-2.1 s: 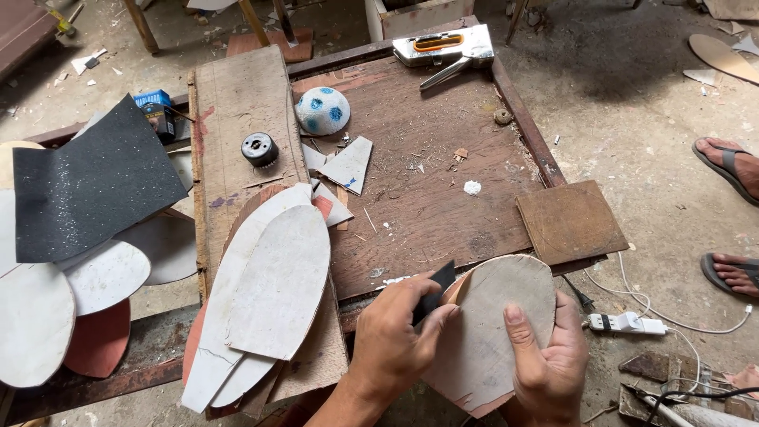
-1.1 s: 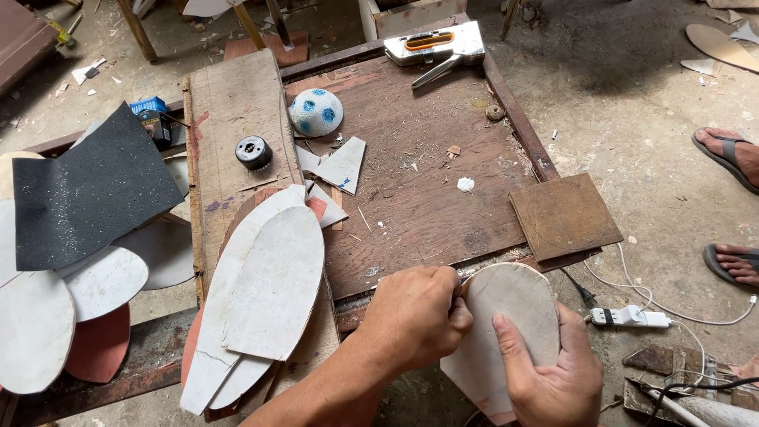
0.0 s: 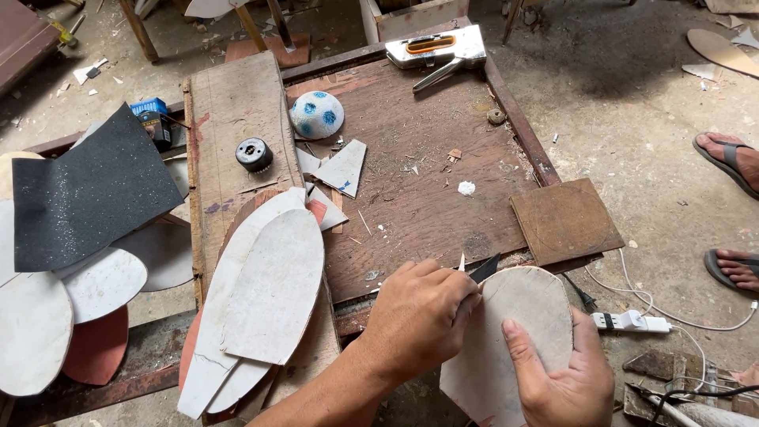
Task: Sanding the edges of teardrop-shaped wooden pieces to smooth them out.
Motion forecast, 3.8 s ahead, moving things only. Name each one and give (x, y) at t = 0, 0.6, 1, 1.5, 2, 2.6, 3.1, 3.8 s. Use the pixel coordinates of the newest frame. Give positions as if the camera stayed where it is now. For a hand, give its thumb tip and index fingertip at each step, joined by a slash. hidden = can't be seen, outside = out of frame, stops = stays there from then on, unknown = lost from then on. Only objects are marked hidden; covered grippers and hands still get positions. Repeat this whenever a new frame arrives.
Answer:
small black sandpaper piece: (480, 272) (432, 235) (490, 268) (469, 342) (464, 298) (459, 242) (459, 276) (389, 380)
white wooden petals with red-streaked edges: (510, 342) (501, 349) (503, 340) (538, 340) (577, 324) (559, 318) (556, 329) (484, 348)
left hand: (470, 298)/(463, 303) (431, 248)/(419, 255) (435, 319)/(482, 282) (430, 387)/(462, 356) (376, 371)/(421, 349) (408, 308)/(449, 269) (464, 307)/(472, 277) (419, 384)/(426, 361)
right hand: (512, 326)/(543, 308) (502, 334)/(539, 313) (522, 315)/(541, 288) (568, 307)/(586, 279) (623, 308)/(641, 288) (614, 310)/(642, 284) (599, 311)/(633, 273) (587, 319)/(570, 320)

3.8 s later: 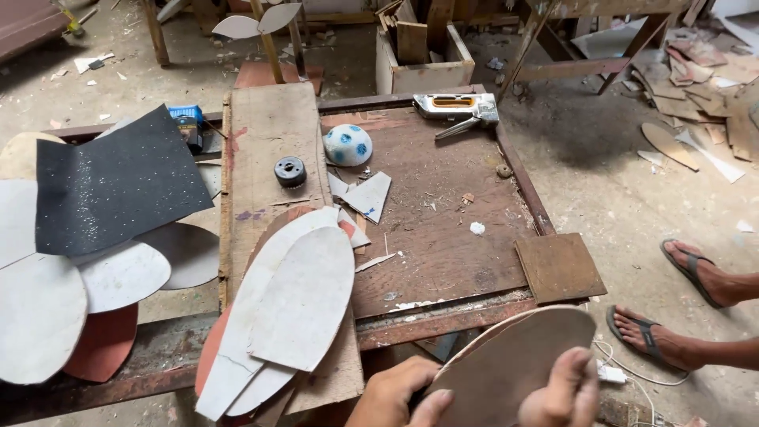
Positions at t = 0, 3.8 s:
small black sandpaper piece: (420, 393) (237, 202)
white wooden petals with red-streaked edges: (510, 368) (305, 284)
left hand: (451, 397)/(453, 378) (249, 208)/(243, 188)
right hand: (586, 353)/(567, 355) (491, 365)/(511, 355)

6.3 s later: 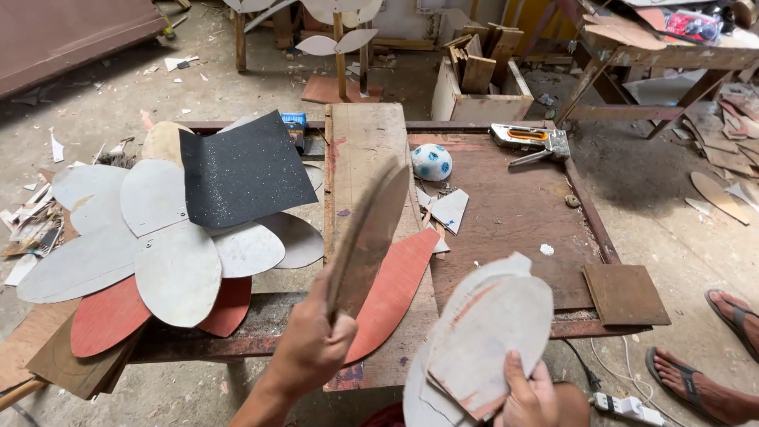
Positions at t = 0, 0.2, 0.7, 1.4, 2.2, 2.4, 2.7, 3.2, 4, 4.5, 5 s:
small black sandpaper piece: (375, 215) (375, 215) (375, 215) (375, 215) (380, 202) (376, 209) (365, 190) (551, 283) (560, 332) (556, 322) (539, 211)
white wooden petals with red-streaked edges: (491, 342) (446, 311) (403, 294) (401, 282) (395, 288) stops
stack of white wooden petals: (439, 374) (403, 371) (382, 364) (391, 311) (376, 360) stops
brown wooden petals: (365, 243) (339, 239) (336, 236) (530, 318) (561, 329) (552, 324) (535, 295) (548, 299) stops
left hand: (343, 321)/(348, 255) (327, 311)/(327, 263) (318, 305)/(316, 261) (455, 348)/(444, 294) (386, 215)/(383, 207) (388, 226)/(360, 205) (354, 201)/(348, 215) (518, 313)/(531, 293) (526, 358)/(540, 325) (523, 350)/(532, 322) (507, 234)/(522, 219)
right hand: (513, 352)/(517, 342) (478, 322)/(474, 312) (423, 311)/(466, 285) (538, 350)/(488, 314) (561, 348)/(560, 362) (554, 332)/(560, 342) (556, 311)/(567, 309) (567, 314)/(576, 324) (567, 313)/(583, 314) (567, 311)/(585, 313) (570, 312)/(589, 311)

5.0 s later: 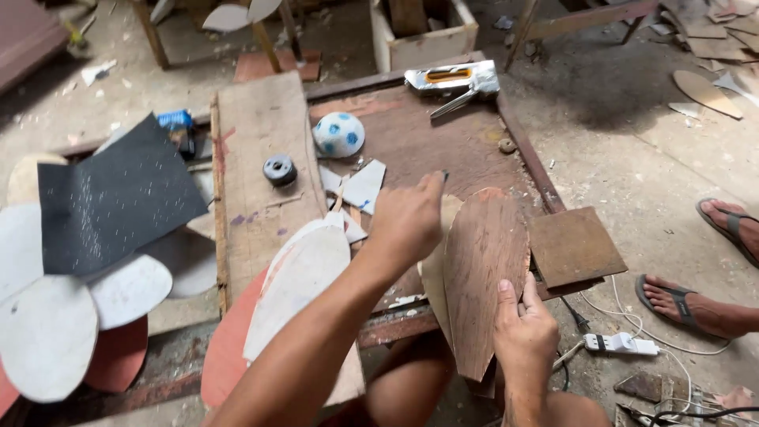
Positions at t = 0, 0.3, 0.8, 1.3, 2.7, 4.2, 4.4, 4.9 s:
small black sandpaper piece: (442, 178) (462, 290) (455, 267) (461, 208) (473, 184) (456, 252) (435, 282) (466, 358)
left hand: (424, 208)/(444, 185) (444, 344)/(463, 294) (456, 303)/(458, 262) (448, 256)/(461, 216) (467, 219)/(482, 191) (437, 304)/(457, 255) (432, 345)/(426, 306) (433, 397)/(470, 355)
right hand: (505, 285)/(533, 277) (495, 295)/(525, 285) (493, 296)/(519, 283) (497, 296)/(521, 281) (498, 295)/(523, 282) (499, 293)/(519, 279) stops

